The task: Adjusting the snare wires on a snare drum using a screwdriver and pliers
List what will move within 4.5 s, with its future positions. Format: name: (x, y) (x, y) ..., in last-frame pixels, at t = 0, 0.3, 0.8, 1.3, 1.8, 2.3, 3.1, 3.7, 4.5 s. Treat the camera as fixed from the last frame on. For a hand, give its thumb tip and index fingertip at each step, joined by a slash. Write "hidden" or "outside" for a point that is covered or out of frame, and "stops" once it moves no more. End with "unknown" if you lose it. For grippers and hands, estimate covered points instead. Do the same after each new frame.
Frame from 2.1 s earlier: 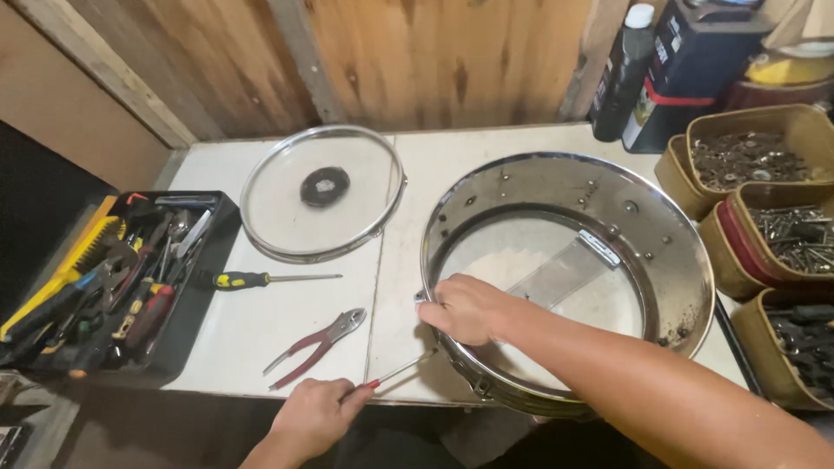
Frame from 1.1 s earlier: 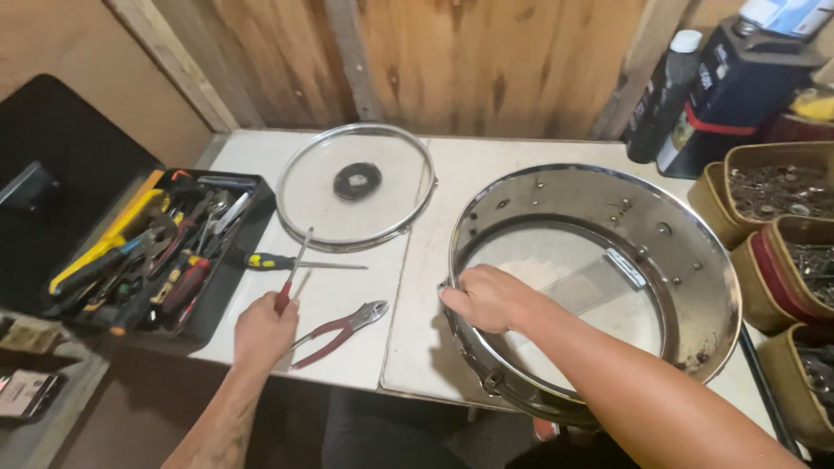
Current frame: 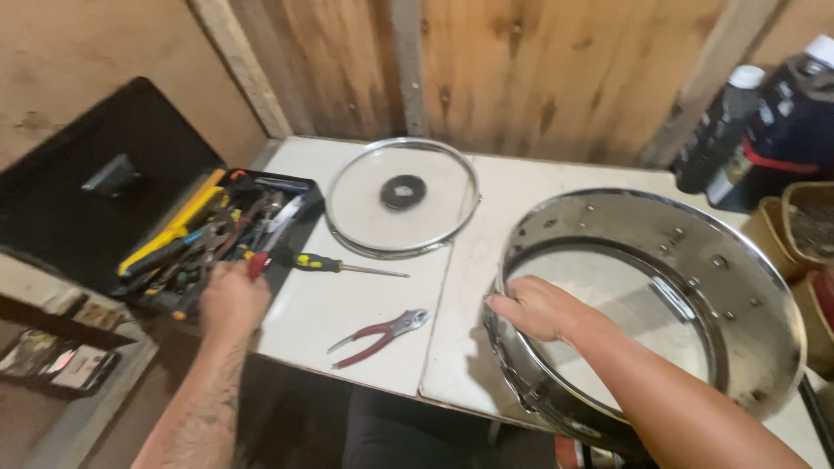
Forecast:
red-handled screwdriver: (263, 258) (271, 263) (264, 260) (352, 265) (369, 257) (469, 280) (533, 250) (477, 282) (474, 288)
black and yellow screwdriver: (338, 266) (338, 266) (338, 266) (338, 266) hidden hidden (319, 357) (316, 380) (323, 378)
left hand: (263, 280)/(251, 270) (261, 291)/(257, 274) (259, 286)/(250, 277) (338, 286)/(342, 263) (361, 282)/(354, 277) (436, 314)/(435, 286) (331, 342)/(333, 344) (324, 369)/(326, 371) (333, 367)/(336, 371)
right hand: (490, 300)/(526, 321) (494, 304)/(524, 324) (495, 301)/(526, 322) (493, 300)/(528, 322) (497, 275)/(522, 274) (475, 288)/(446, 278) (479, 247)/(484, 250) (455, 292)/(472, 304) (459, 304)/(471, 304)

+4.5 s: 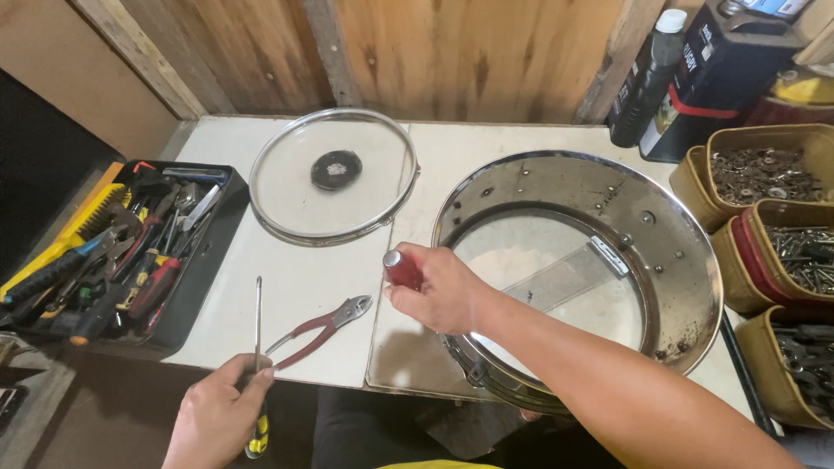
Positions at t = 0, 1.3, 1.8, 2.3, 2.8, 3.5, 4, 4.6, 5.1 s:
red-handled screwdriver: (405, 272) (409, 260) (399, 254) (406, 240) (406, 241) (407, 241) (407, 242) stops
black and yellow screwdriver: (257, 384) (266, 384) (294, 378) (343, 406) (346, 406) (359, 395) stops
left hand: (265, 372)/(271, 374) (275, 377)/(280, 378) (305, 384)/(305, 365) (337, 439)/(348, 388) (338, 429)/(348, 400) (349, 419)/(358, 390) (345, 404)/(363, 388) (350, 406)/(364, 384) (342, 391)/(359, 385)
right hand: (390, 291)/(404, 290) (396, 277)/(394, 270) (392, 277)/(387, 256) (397, 259)/(399, 255) (397, 260)/(406, 258) (397, 260)/(408, 259) (399, 260)/(405, 259) (403, 267)/(407, 266) (390, 256)/(392, 258)

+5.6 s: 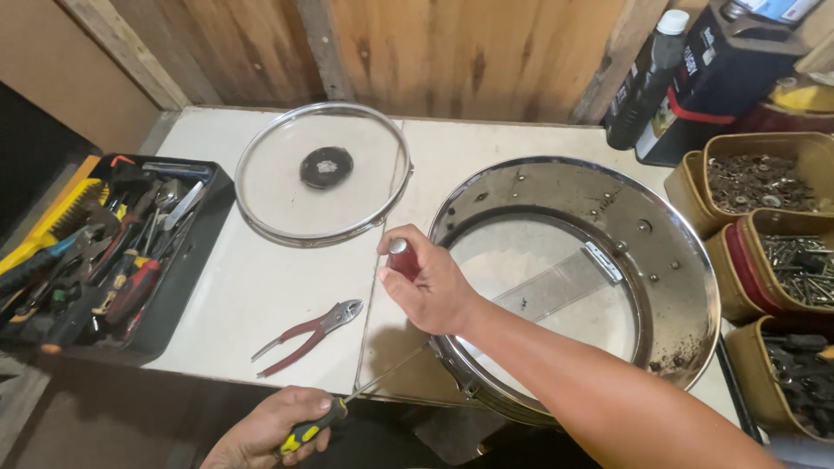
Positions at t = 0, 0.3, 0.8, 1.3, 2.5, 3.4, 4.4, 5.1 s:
red-handled screwdriver: (405, 262) (408, 264) (403, 268) (403, 270) (415, 266) (421, 262) (464, 388) (467, 394)
black and yellow screwdriver: (343, 404) (343, 402) (341, 400) (341, 399) (336, 387) (346, 391) stops
right hand: (384, 272)/(381, 259) (384, 272)/(383, 258) (380, 277)/(381, 261) (379, 279)/(380, 265) (392, 274)/(401, 271) (396, 270)/(404, 270) (463, 449)/(458, 413) (465, 444)/(462, 430)

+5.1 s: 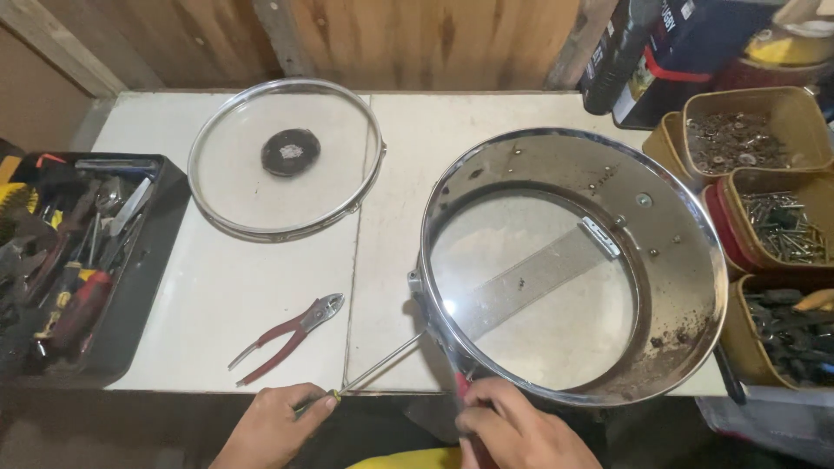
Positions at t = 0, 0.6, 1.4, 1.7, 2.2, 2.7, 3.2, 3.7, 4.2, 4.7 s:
red-handled screwdriver: (463, 386) (465, 380) (470, 386) (469, 381) (493, 393) (480, 397) (504, 416) (518, 398) (494, 374) hidden
black and yellow screwdriver: (335, 396) (336, 395) (294, 343) (342, 320) (423, 290) (406, 320) (404, 328) stops
left hand: (332, 399)/(330, 409) (331, 396)/(331, 409) (299, 363)/(295, 362) (352, 337)/(346, 329) (449, 329)/(441, 285) (441, 338)/(421, 343) (437, 348)/(420, 349) stops
right hand: (465, 438)/(461, 424) (465, 446)/(460, 430) (466, 444)/(465, 444) (470, 438)/(467, 430) (502, 458)/(497, 450) outside/(484, 455) outside/(517, 421) (551, 452)/(528, 391) (509, 401)/(498, 381) (476, 369)/(497, 379)

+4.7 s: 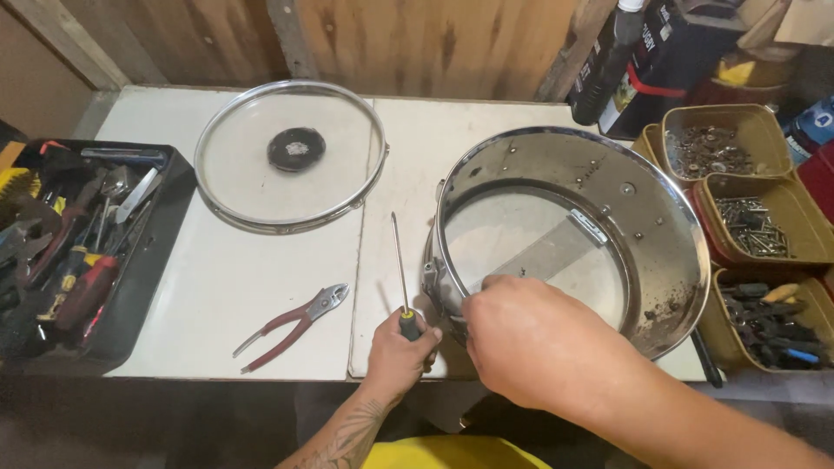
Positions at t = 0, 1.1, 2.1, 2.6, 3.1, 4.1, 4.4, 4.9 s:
red-handled screwdriver: hidden hidden (475, 343) (477, 344) (482, 357) (482, 359) (482, 359) (483, 343)
black and yellow screwdriver: (407, 313) (406, 315) (357, 392) (359, 394) (358, 395) (355, 378) (357, 392) (356, 376)
left hand: (437, 331)/(423, 334) (435, 331)/(421, 336) (345, 412)/(355, 384) (350, 409)/(357, 388) (348, 413)/(357, 388) (350, 394)/(351, 369) (350, 397)/(354, 404) (352, 382)/(355, 384)
right hand: (481, 335)/(499, 345) (477, 350)/(496, 349) (499, 386)/(481, 348) (502, 394)/(481, 339) (509, 399)/(489, 356) (496, 406)/(488, 365) (489, 410)/(483, 367) (510, 392)/(484, 342)

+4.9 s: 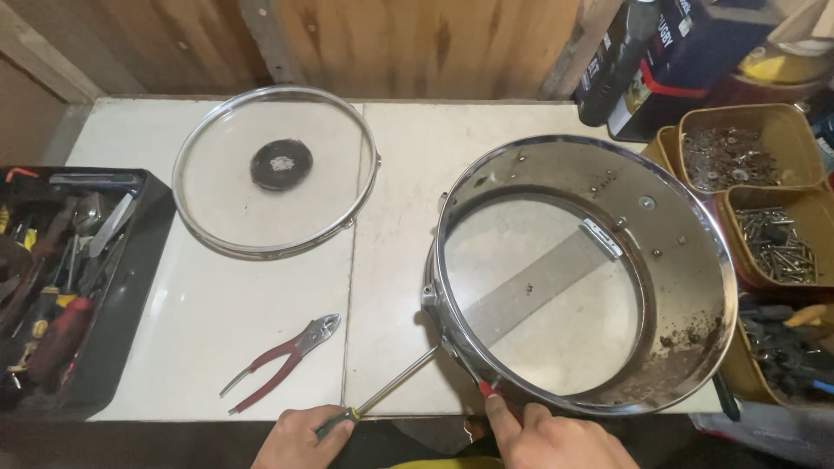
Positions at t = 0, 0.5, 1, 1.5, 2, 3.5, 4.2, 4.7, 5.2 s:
red-handled screwdriver: (486, 390) (488, 388) (487, 384) (487, 379) (493, 367) (511, 345) (512, 341) (513, 333) (528, 341)
black and yellow screwdriver: (353, 414) (356, 415) (353, 410) (355, 403) (360, 391) (377, 347) (381, 339) stops
chrome snare drum: (584, 276) (584, 276) (584, 276) (584, 276) (587, 261) (620, 250) (621, 248) (621, 237) (624, 232)
left hand: (348, 423)/(352, 422) (354, 421)/(356, 444) (350, 414)/(349, 431) (352, 409)/(353, 423) (359, 396)/(360, 407) (375, 353)/(351, 370) (372, 345)/(371, 364) (360, 340)/(377, 351) (361, 342)/(380, 348)
right hand: (516, 449)/(487, 388) (510, 447)/(489, 387) (518, 446)/(493, 387) (513, 436)/(493, 383) (524, 432)/(498, 364) (519, 412)/(512, 347) (531, 407)/(518, 344) (514, 384)/(522, 359) (506, 344)/(502, 314)

